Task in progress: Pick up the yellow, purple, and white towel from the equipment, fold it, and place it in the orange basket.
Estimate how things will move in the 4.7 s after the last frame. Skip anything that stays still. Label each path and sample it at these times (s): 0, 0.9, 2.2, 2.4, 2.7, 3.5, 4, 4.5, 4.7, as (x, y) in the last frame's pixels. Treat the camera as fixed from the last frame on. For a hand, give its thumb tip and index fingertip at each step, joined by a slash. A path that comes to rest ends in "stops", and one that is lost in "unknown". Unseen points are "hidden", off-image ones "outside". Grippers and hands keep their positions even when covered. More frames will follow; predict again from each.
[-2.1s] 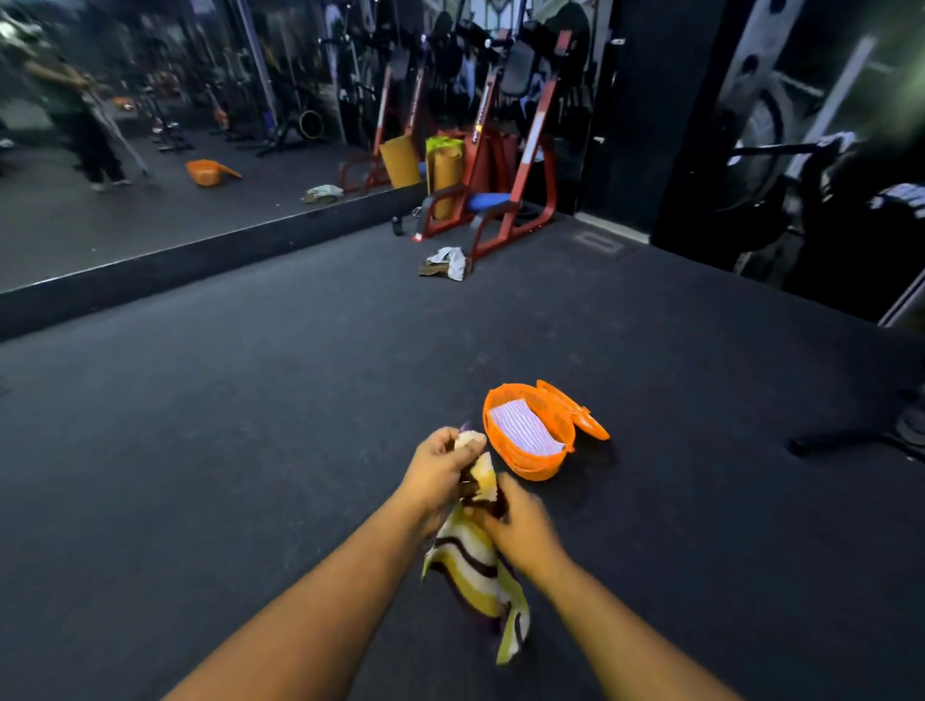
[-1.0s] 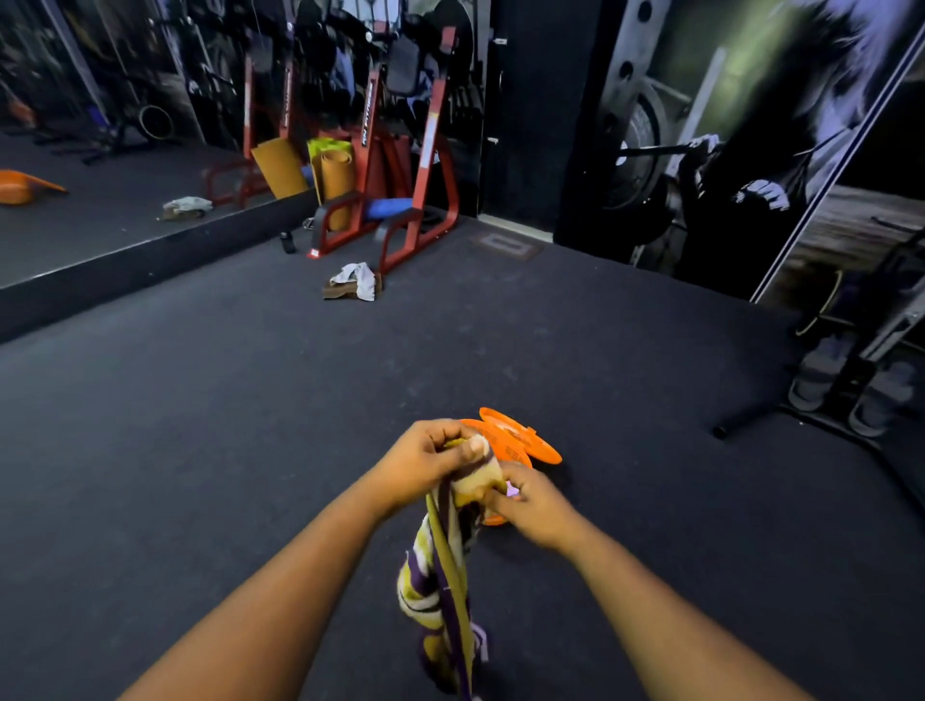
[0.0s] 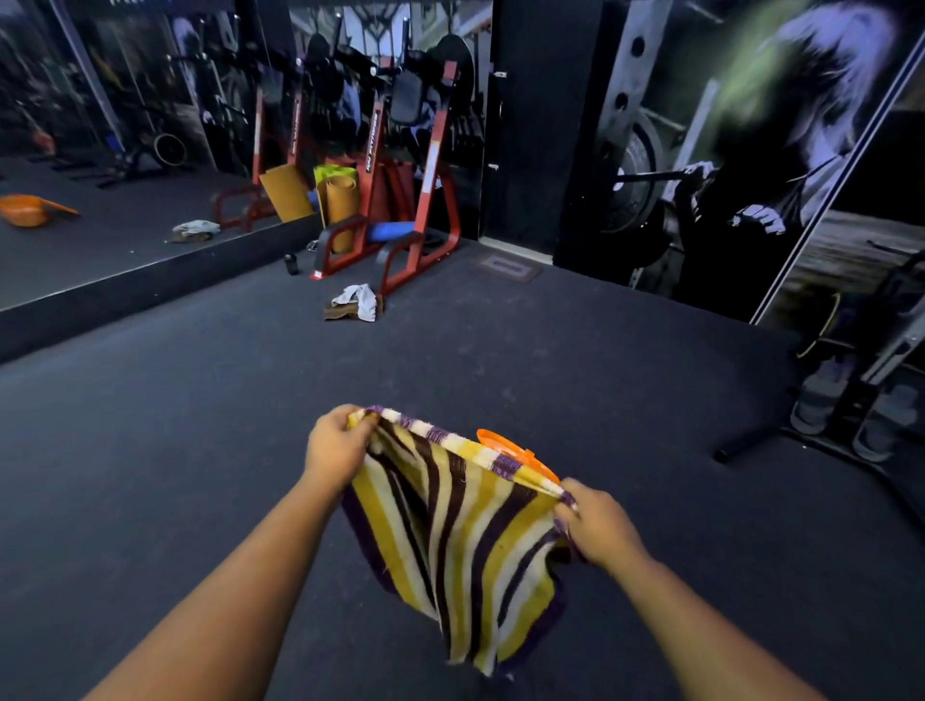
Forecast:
yellow, purple and white striped towel: (460, 532) (494, 590) (439, 586) (437, 587) (469, 590) (475, 601) (484, 540) (450, 476) (462, 476)
left hand: (378, 422)/(378, 436) (454, 498)/(455, 501) (471, 485)/(427, 511) (447, 486)/(441, 510) (449, 506)/(455, 497) (479, 492)/(492, 474) (462, 399)/(465, 414) (414, 319)/(417, 335) (371, 331)/(375, 344)
right hand: (555, 505)/(561, 508) (505, 505)/(503, 503) (504, 510)/(504, 503) (534, 487)/(526, 504) (506, 496)/(500, 511) (487, 501)/(486, 496) (498, 460)/(519, 464) (518, 516)/(530, 507) (574, 424)/(581, 414)

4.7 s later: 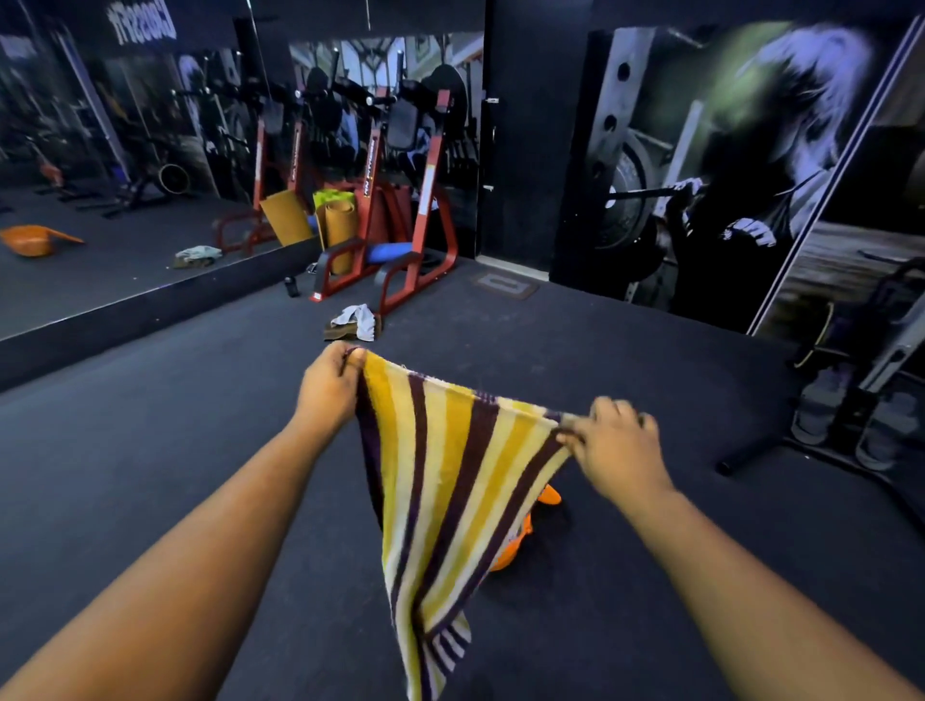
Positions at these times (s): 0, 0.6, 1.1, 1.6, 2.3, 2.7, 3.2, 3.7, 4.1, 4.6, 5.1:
yellow, purple and white striped towel: (451, 491) (482, 451) (487, 486) (491, 538) (483, 512) (483, 474) (484, 452) (512, 549) (476, 574) (511, 505) (493, 481)
left hand: (359, 350)/(364, 363) (361, 304)/(374, 317) (396, 363)/(402, 379) (495, 434)/(494, 437) (461, 373)/(467, 368) (465, 329)/(472, 325) (450, 416)/(473, 426) (490, 499)/(499, 486) (484, 495)/(484, 494) (494, 445)/(498, 438) (500, 406)/(487, 400)
right hand: (561, 437)/(568, 427) (601, 344)/(603, 329) (583, 388)/(591, 392) (499, 439)/(491, 432) (541, 391)/(540, 392) (517, 432)/(523, 388) (513, 346)/(502, 340) (576, 403)/(535, 431) (524, 490)/(516, 484) (534, 448)/(533, 441) (542, 426)/(546, 406)

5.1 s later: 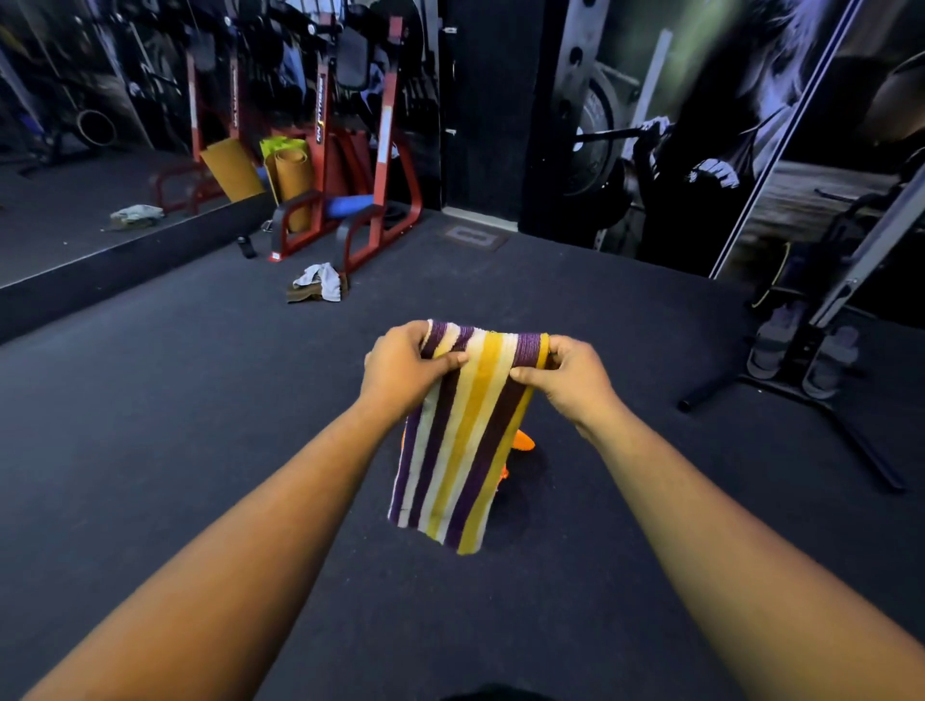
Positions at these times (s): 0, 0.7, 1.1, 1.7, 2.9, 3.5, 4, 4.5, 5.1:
yellow, purple and white striped towel: (462, 431) (471, 423) (474, 395) (497, 389) (466, 423) (427, 438) (415, 404) (465, 387) (457, 396)
left hand: (466, 356)/(453, 350) (459, 348)/(434, 349) (446, 341)/(410, 307) (485, 407)/(483, 387) (457, 369)/(448, 338) (410, 376)/(411, 367) (386, 367)/(387, 363) (401, 332)/(421, 351) (441, 330)/(432, 346)
right hand: (510, 374)/(514, 353) (515, 348)/(520, 337) (517, 305)/(539, 293) (593, 227)/(549, 253) (512, 385)/(514, 345) (462, 353)/(483, 339) (460, 400)/(434, 433) (519, 347)/(512, 363) (501, 365)/(503, 383)

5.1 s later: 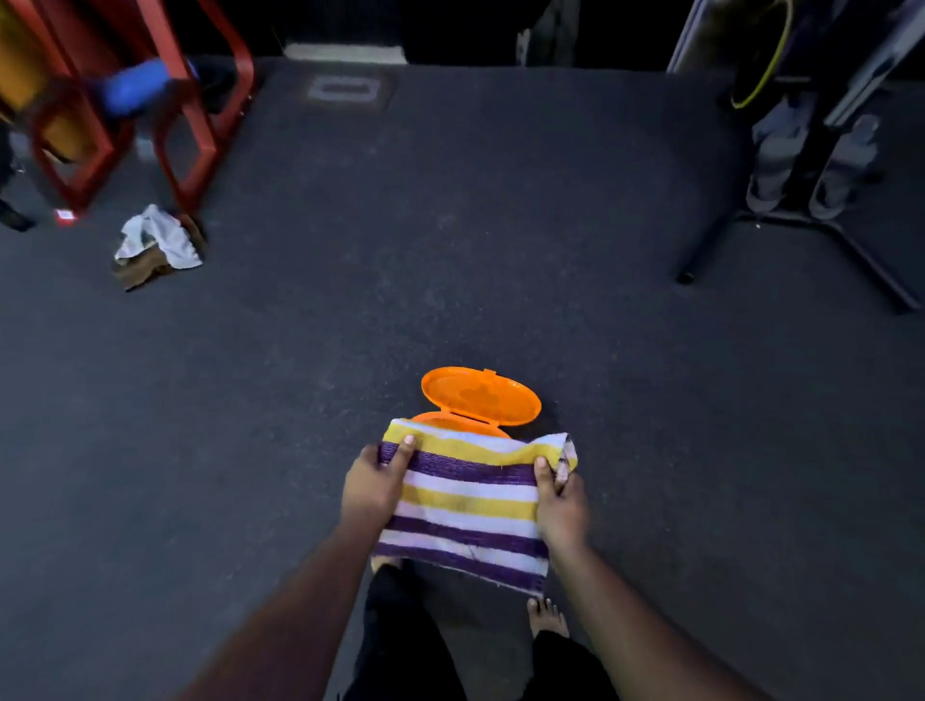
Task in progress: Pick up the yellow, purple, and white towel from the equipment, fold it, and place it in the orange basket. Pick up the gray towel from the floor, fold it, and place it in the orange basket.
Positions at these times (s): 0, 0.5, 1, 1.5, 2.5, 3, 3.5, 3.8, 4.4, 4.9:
yellow, purple and white striped towel: (470, 500) (452, 488) (454, 484) (455, 485) (468, 488) (468, 488) hidden hidden hidden hidden
left hand: (409, 434)/(402, 459) (420, 426)/(415, 439) (424, 445)/(420, 449) (444, 484)/(449, 452) (397, 486)/(375, 445) (263, 613)/(205, 572) outside outside outside unknown
right hand: (539, 459)/(545, 473) (495, 459)/(504, 468) (488, 463)/(503, 469) (451, 486)/(470, 459) (416, 495)/(452, 454) (283, 579)/(298, 491) outside outside outside unknown

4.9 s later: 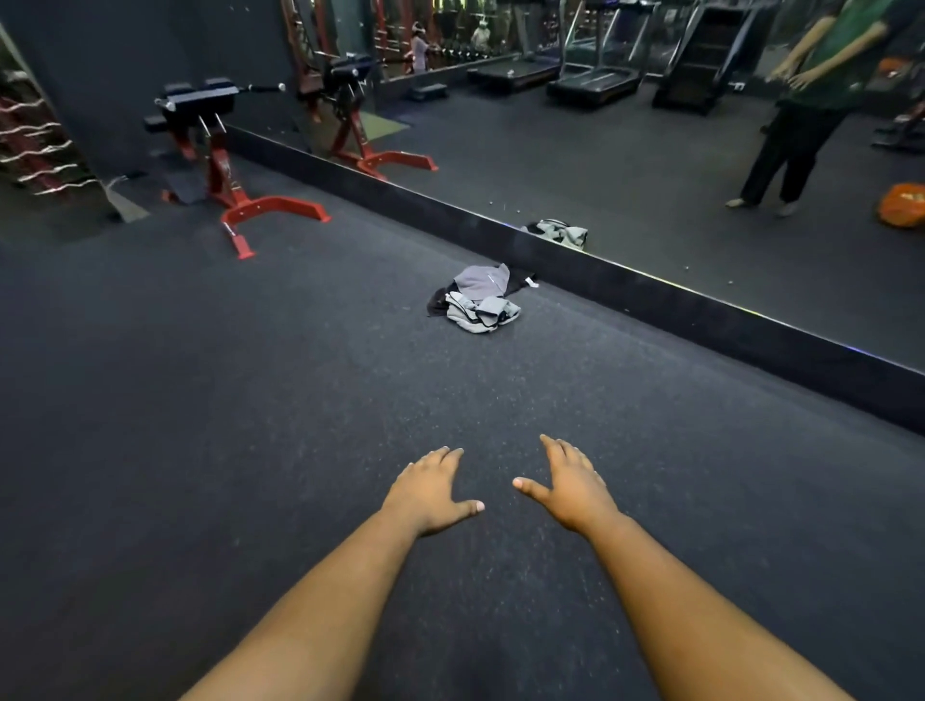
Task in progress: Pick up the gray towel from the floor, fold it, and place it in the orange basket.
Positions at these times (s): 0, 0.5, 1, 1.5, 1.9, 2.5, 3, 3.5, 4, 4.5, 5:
light gray towel with black trim: (481, 312) (481, 312) (481, 312) (481, 312) (481, 312) (481, 312) (481, 312) (478, 311) (484, 262) (498, 206) (497, 205)
left hand: (484, 493)/(457, 435) (494, 334)/(471, 305) (482, 262)/(465, 246) (480, 227)/(469, 220) (490, 251)/(480, 250) (482, 311)/(475, 307) (480, 302)/(474, 298) (473, 314)/(468, 309) (481, 261)/(477, 258) (495, 199)/(503, 195) (515, 211)/(547, 209)
right hand: (514, 471)/(546, 428) (513, 326)/(533, 305) (497, 253)/(514, 242) (498, 224)/(513, 221) (502, 253)/(512, 257) (492, 315)/(498, 313) (495, 308)/(500, 308) (500, 315)/(497, 315) (499, 261)/(503, 264) (525, 194)/(526, 198) (539, 210)/(537, 215)

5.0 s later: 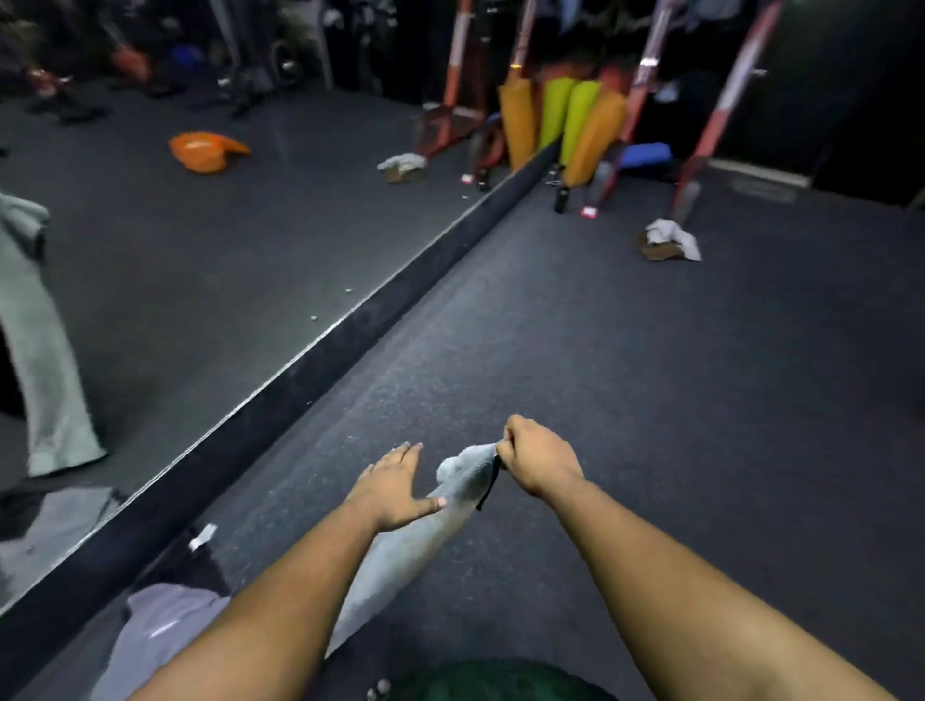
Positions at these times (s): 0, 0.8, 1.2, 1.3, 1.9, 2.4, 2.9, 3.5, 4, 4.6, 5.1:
light gray towel with black trim: (412, 546) outside outside outside outside outside outside outside outside outside outside
left hand: (461, 499)/(428, 436) outside outside outside outside outside outside outside outside outside outside
right hand: (520, 440)/(526, 446) outside outside outside outside outside outside outside outside outside outside

